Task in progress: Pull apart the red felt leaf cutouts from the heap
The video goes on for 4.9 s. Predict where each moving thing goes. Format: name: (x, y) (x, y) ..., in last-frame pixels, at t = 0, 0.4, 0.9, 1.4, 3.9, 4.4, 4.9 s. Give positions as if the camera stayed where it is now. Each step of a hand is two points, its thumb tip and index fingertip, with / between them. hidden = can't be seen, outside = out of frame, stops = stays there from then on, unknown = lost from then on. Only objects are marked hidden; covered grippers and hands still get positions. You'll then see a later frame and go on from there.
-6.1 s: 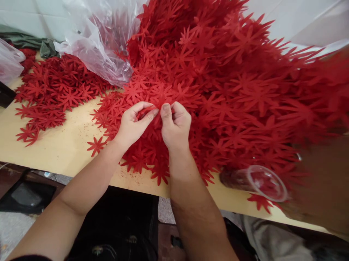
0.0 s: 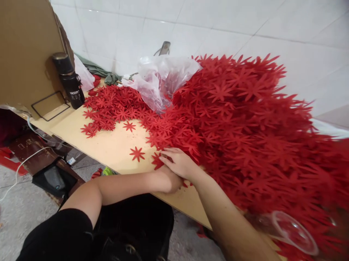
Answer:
left hand: (179, 174)/(185, 178) (148, 160)/(147, 139) (172, 141)/(168, 134) (147, 126)/(146, 121) unknown
right hand: (161, 157)/(160, 153) (170, 180)/(176, 165) (169, 158)/(174, 154) (172, 156)/(175, 153) (236, 167)/(209, 133) (226, 173)/(202, 130) (195, 162)/(187, 131)

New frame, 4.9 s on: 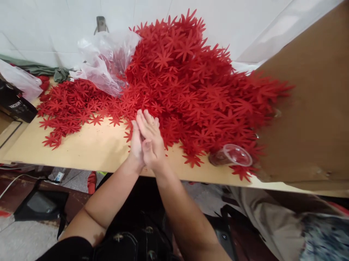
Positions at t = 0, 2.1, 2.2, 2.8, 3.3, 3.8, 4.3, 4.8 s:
bunch of red felt leaf cutouts: hidden hidden hidden (159, 136) (150, 137) (151, 134) (153, 136) (157, 139)
right hand: (147, 140)/(136, 112) (195, 129)/(169, 114) unknown

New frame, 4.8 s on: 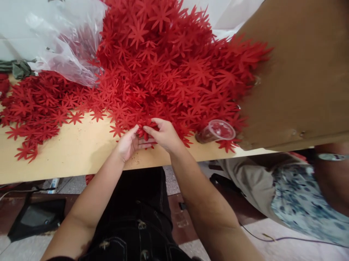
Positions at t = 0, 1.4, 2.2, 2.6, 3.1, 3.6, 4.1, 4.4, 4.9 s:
left hand: (138, 126)/(151, 128) (145, 127)/(144, 127) (140, 134)/(143, 127) (150, 129)/(146, 124) (142, 129)/(138, 125) (143, 128)/(140, 126) (143, 130)/(139, 127) (141, 128)/(138, 126) (146, 129)/(143, 126)
right hand: (141, 126)/(142, 125) (142, 123)/(141, 122) (152, 114)/(153, 120) (154, 113)/(151, 124) (142, 123)/(143, 119) (160, 112)/(157, 111) (153, 124)/(149, 121) (140, 125)/(142, 123) (150, 117)/(150, 120)

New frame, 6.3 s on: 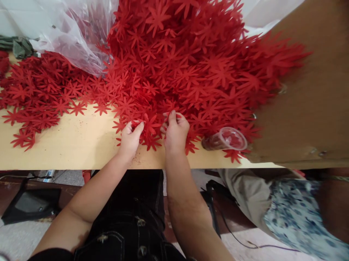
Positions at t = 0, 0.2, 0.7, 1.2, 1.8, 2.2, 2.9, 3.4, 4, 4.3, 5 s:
bunch of red felt leaf cutouts: (141, 125) (142, 125) (146, 126) (144, 125) (144, 123) (147, 124) (143, 127) (148, 126) (146, 126) (142, 127) (149, 128)
left hand: (143, 122)/(143, 123) (146, 123)/(143, 123) (150, 125)/(149, 121) (147, 123)/(146, 122) (147, 123)/(146, 123) (149, 125)/(148, 126) (149, 125)/(147, 125) (148, 124)/(147, 122) (147, 122)/(146, 121) (146, 125)/(147, 123) (152, 127)/(151, 128)
right hand: (172, 108)/(166, 117) (173, 109)/(167, 108) (158, 115)/(156, 126) (152, 116)/(154, 128) (163, 111)/(158, 115) (169, 109)/(167, 114) (176, 107)/(170, 110) (155, 121)/(157, 122) (148, 129)/(149, 131) (164, 119)/(165, 135) (159, 123)/(164, 123)

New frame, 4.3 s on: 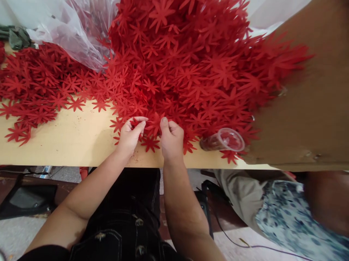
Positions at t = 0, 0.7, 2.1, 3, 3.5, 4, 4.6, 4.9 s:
bunch of red felt leaf cutouts: (141, 125) (149, 126) (165, 120) (147, 125) (156, 123) (153, 123) (155, 124) (152, 123)
left hand: (146, 123)/(146, 121) (151, 125)/(151, 126) (151, 128)/(156, 119) (140, 119)/(140, 122) (157, 126)/(157, 127) (149, 123)/(150, 121) stops
right hand: (164, 117)/(164, 134) (159, 121)/(164, 122) (169, 117)/(165, 121) (156, 123)/(153, 131) (164, 118)/(158, 133) (172, 116)/(171, 121) (166, 118)/(166, 133) (172, 115)/(172, 111)

